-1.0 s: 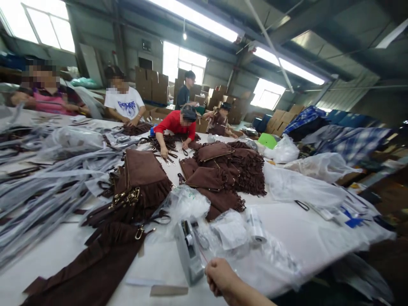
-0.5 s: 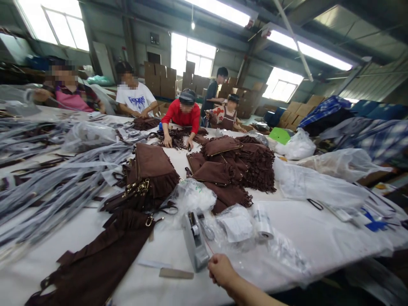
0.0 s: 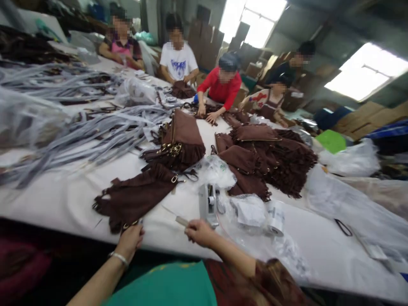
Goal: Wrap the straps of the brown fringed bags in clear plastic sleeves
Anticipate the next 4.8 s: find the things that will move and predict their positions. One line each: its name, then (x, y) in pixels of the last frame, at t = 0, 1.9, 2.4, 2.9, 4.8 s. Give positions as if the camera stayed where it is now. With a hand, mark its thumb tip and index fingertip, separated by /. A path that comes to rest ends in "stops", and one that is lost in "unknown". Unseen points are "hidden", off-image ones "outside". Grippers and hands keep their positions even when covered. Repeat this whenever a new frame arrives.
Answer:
brown fringed bag with wrist strap: (135, 197) (135, 189) hidden hidden (131, 199)

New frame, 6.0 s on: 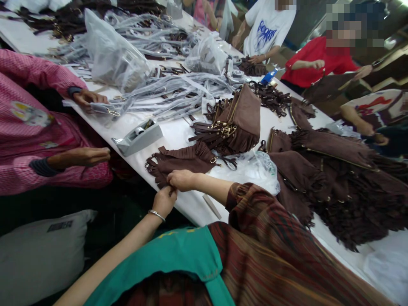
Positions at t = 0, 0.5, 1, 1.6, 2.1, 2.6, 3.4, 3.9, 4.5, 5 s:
brown fringed bag with wrist strap: (180, 162) (181, 162) (179, 163) (182, 165) (181, 164) (181, 164) (181, 166) (182, 167) (182, 165) (187, 156)
left hand: (176, 191)/(176, 193) (178, 191)/(175, 194) (178, 188)/(173, 191) (182, 187)/(176, 189) (177, 187)/(175, 190) (175, 186)/(173, 189) (179, 191)/(174, 193) (176, 191)/(177, 194) (179, 194)/(175, 196) (170, 178)/(171, 178)
right hand: (175, 187)/(173, 186) (176, 188)/(176, 188) (177, 191)/(176, 190) (184, 187)/(182, 193) (177, 187)/(177, 188) (175, 187)/(176, 188) (176, 191)/(178, 193) (177, 188)/(176, 191) (222, 164)/(220, 160) (228, 147)/(227, 146)

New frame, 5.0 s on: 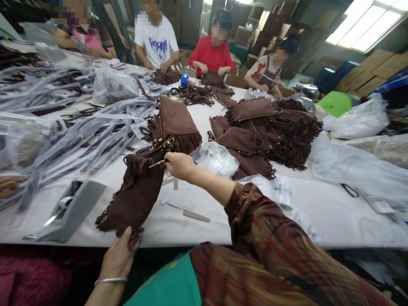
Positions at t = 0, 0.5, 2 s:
brown fringed bag with wrist strap: (134, 196) (144, 193) (143, 194)
left hand: (133, 228)/(134, 227) (140, 215)/(137, 210) (182, 224)/(178, 228)
right hand: (167, 163)/(167, 162) (182, 209)/(180, 204) (180, 163)/(179, 162)

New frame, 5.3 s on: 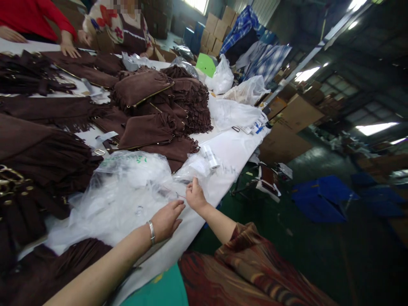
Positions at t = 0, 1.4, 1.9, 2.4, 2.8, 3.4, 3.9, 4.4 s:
left hand: (179, 219)/(186, 207) (183, 191)/(183, 191) (176, 189)/(175, 191) (185, 183)/(184, 185) (190, 183)/(187, 188) (190, 188)/(187, 191) (189, 187)/(186, 191) (184, 186)/(182, 188)

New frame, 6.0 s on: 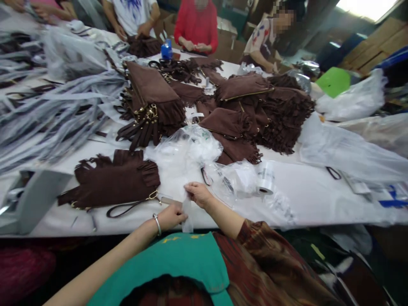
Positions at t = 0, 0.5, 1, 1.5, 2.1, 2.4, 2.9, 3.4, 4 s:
brown fringed bag with wrist strap: (115, 182) (115, 182) (111, 186) (105, 191) (99, 196) stops
small clear plastic sleeve: (187, 212) (162, 206) (179, 229) (168, 240) (159, 257) (158, 249) (159, 252) (155, 257) (155, 262)
left hand: (187, 217)/(181, 223) (134, 212)/(132, 207) (148, 217)/(146, 219) (149, 209)/(147, 207) (148, 238)/(147, 233) (145, 241)/(141, 243) (138, 235)/(139, 229) (143, 228)/(145, 221) (148, 236)/(151, 227)
right hand: (184, 187)/(186, 188) (162, 204)/(164, 204) (168, 218)/(170, 221) (165, 234)/(169, 235) (154, 237)/(156, 240) (154, 242)/(154, 242) (155, 242)/(159, 244) (147, 248)/(152, 248) (147, 244)/(147, 242)

